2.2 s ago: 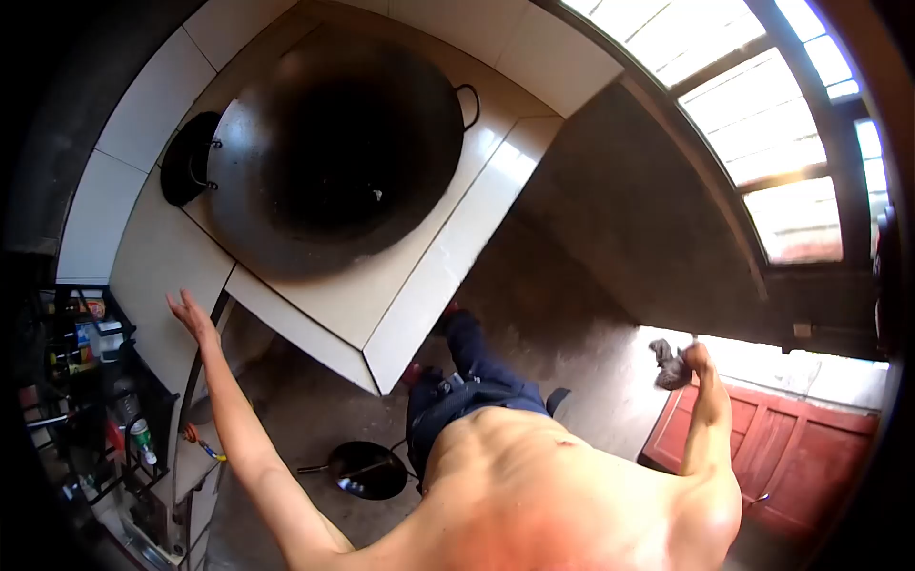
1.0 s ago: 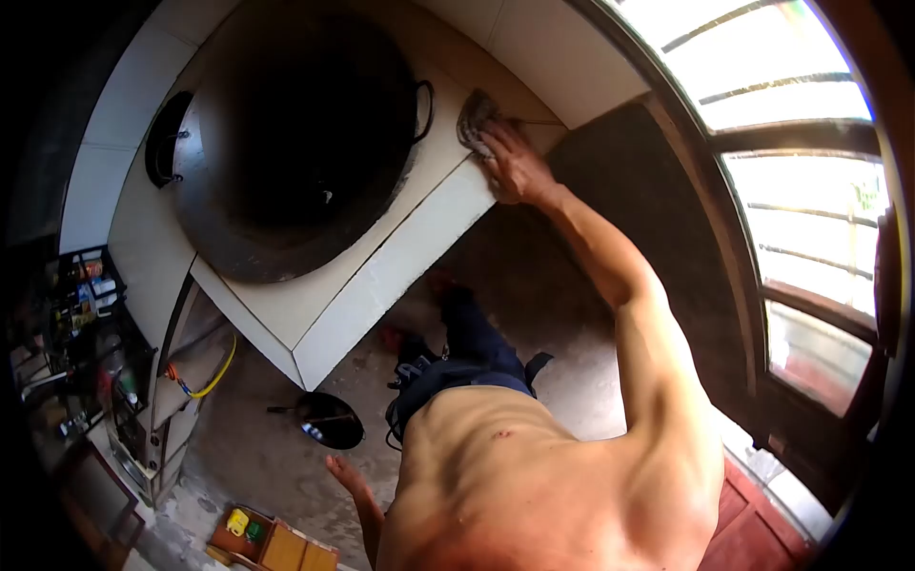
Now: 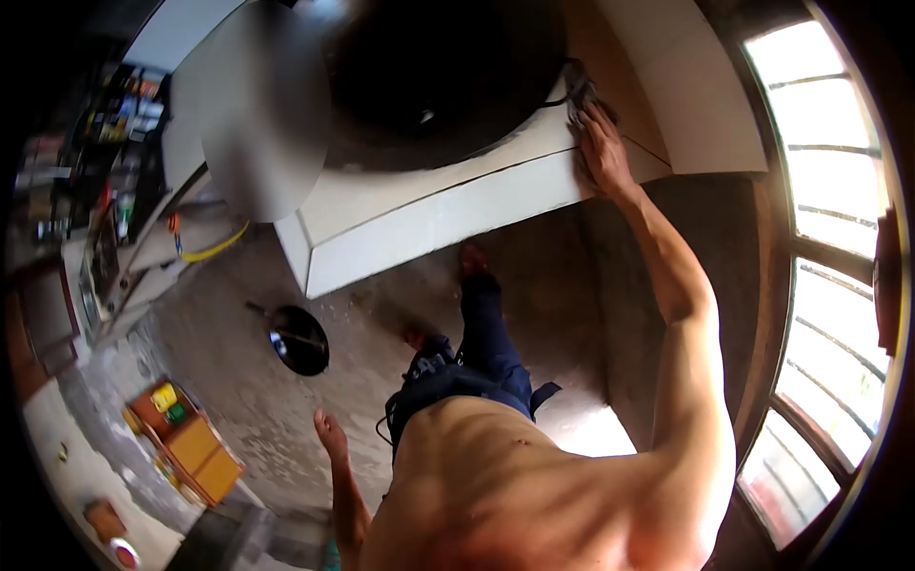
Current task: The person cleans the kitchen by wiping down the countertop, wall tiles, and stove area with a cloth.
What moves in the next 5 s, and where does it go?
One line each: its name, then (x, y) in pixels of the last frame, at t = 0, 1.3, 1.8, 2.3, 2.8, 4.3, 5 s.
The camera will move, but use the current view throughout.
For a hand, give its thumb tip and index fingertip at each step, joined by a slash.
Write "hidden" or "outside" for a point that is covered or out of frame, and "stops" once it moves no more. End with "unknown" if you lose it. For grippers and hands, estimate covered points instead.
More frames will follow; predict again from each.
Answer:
gray cleaning cloth: (579, 89) (258, 262) (242, 317) (265, 179) (281, 263) (318, 179) (620, 244)
left hand: (327, 415)/(320, 409) (365, 472)/(365, 467) (342, 453)/(343, 449) (317, 434)/(319, 430) (264, 405)/(268, 400) (259, 358)/(261, 354) (266, 378)/(270, 377)
right hand: (588, 135)/(584, 114) (247, 248)/(254, 246) (235, 285)/(238, 280) (284, 207)/(269, 185) (290, 306)/(284, 289) (315, 214)/(310, 194) (613, 249)/(609, 258)

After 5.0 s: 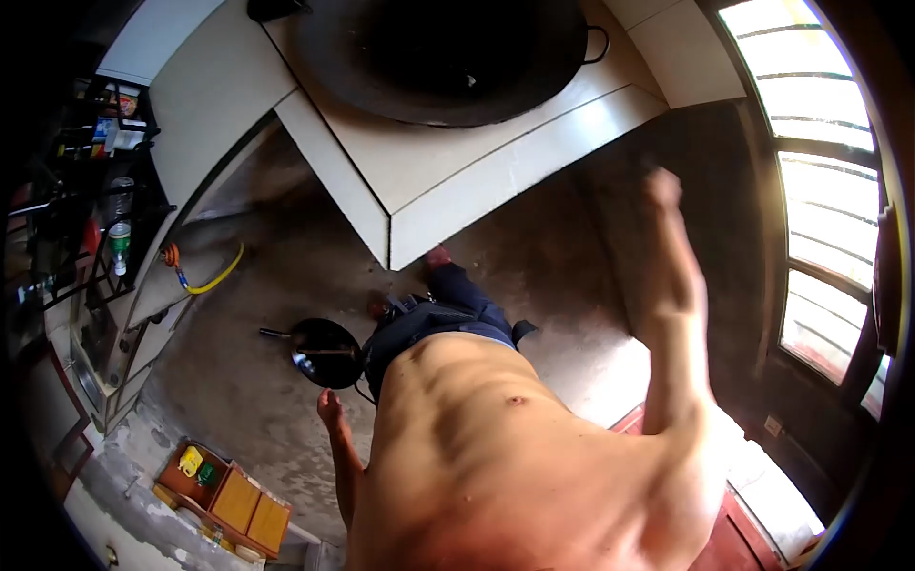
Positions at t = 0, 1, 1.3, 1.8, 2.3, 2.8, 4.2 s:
gray cleaning cloth: (650, 167) (382, 156) (197, 128) (168, 24) (168, 46) outside outside
left hand: (330, 392)/(331, 389) (319, 412)/(320, 410) (245, 382)/(248, 379) (265, 390)/(268, 391) (231, 362)/(233, 364) (247, 369)/(250, 369) (213, 351)/(215, 351)
right hand: (646, 172)/(644, 181) (382, 186)/(374, 162) (202, 109)/(204, 102) (166, 29)/(165, 16) (168, 63)/(159, 60) outside outside

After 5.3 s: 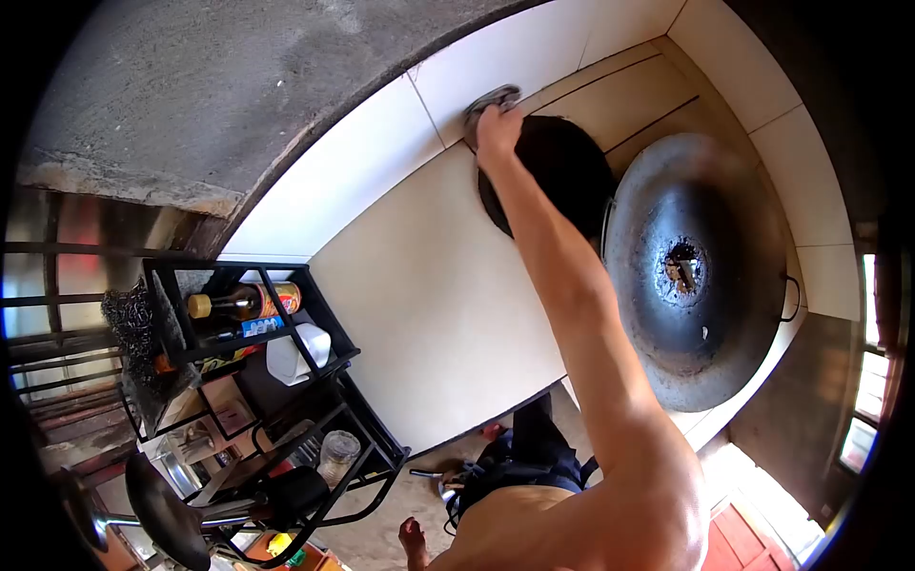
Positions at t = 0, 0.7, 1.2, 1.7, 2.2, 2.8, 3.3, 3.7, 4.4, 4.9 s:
gray cleaning cloth: (490, 107) (480, 112) (470, 114) (497, 104) (463, 86) (482, 99) (424, 171) (324, 257) (276, 255) (384, 314)
left hand: (415, 523)/(413, 519) (416, 516)/(414, 510) (412, 513)/(410, 508) (412, 513)/(409, 508) (412, 521)/(410, 516) (413, 524)/(412, 520) (414, 517)/(413, 511) (418, 530)/(414, 523) (447, 541)/(446, 537) (427, 528)/(424, 522)
right hand: (489, 111)/(489, 112) (488, 113)/(489, 110) (483, 114)/(482, 108) (492, 107)/(493, 100) (458, 92)/(459, 86) (470, 110)/(474, 112) (411, 189)/(421, 182) (332, 277)/(320, 266) (288, 274)/(266, 271) (399, 323)/(383, 327)

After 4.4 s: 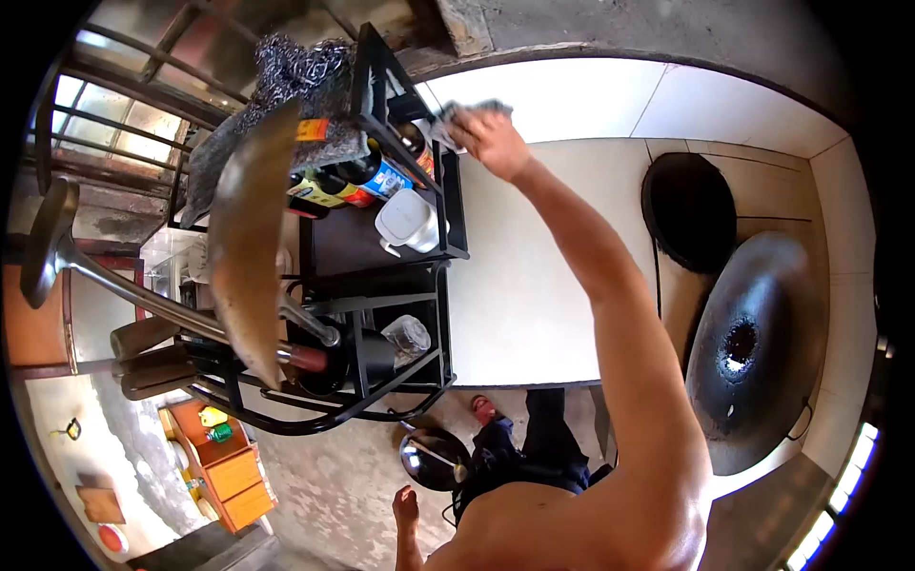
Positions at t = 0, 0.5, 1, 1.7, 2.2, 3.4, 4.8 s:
gray cleaning cloth: (469, 121) (525, 234) (562, 525) (674, 268) (643, 432) (604, 281) (672, 261)
left hand: (410, 492)/(409, 487) (398, 470)/(397, 463) (371, 448)/(375, 444) (378, 456)/(379, 449) (363, 418)/(371, 415) (387, 482)/(388, 480) (382, 454)/(383, 448)
right hand: (467, 145)/(450, 128) (534, 250)/(515, 245) (576, 526)/(570, 513) (663, 287)/(690, 270) (633, 467)/(650, 454) (584, 311)/(590, 289) (668, 293)/(681, 278)

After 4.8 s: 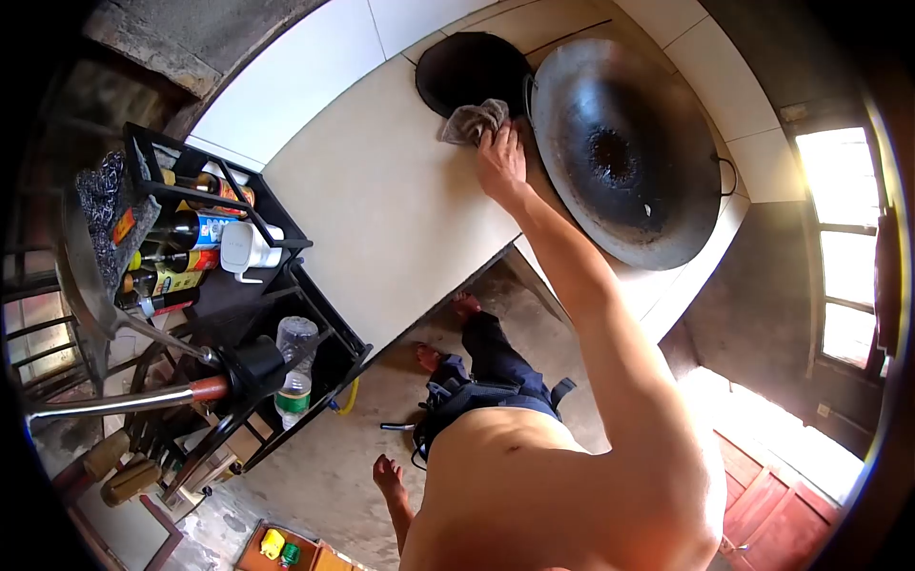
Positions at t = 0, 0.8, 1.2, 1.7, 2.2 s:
gray cleaning cloth: (475, 123) (486, 130) (491, 141) (600, 279) (658, 433)
left hand: (384, 460)/(382, 455) (365, 452)/(362, 444) (370, 449)/(367, 443) (359, 437)/(358, 431) (371, 443)/(372, 441)
right hand: (492, 149)/(494, 130) (498, 164)/(502, 143) (513, 186)/(512, 157) (612, 314)/(614, 295) (662, 452)/(660, 448)

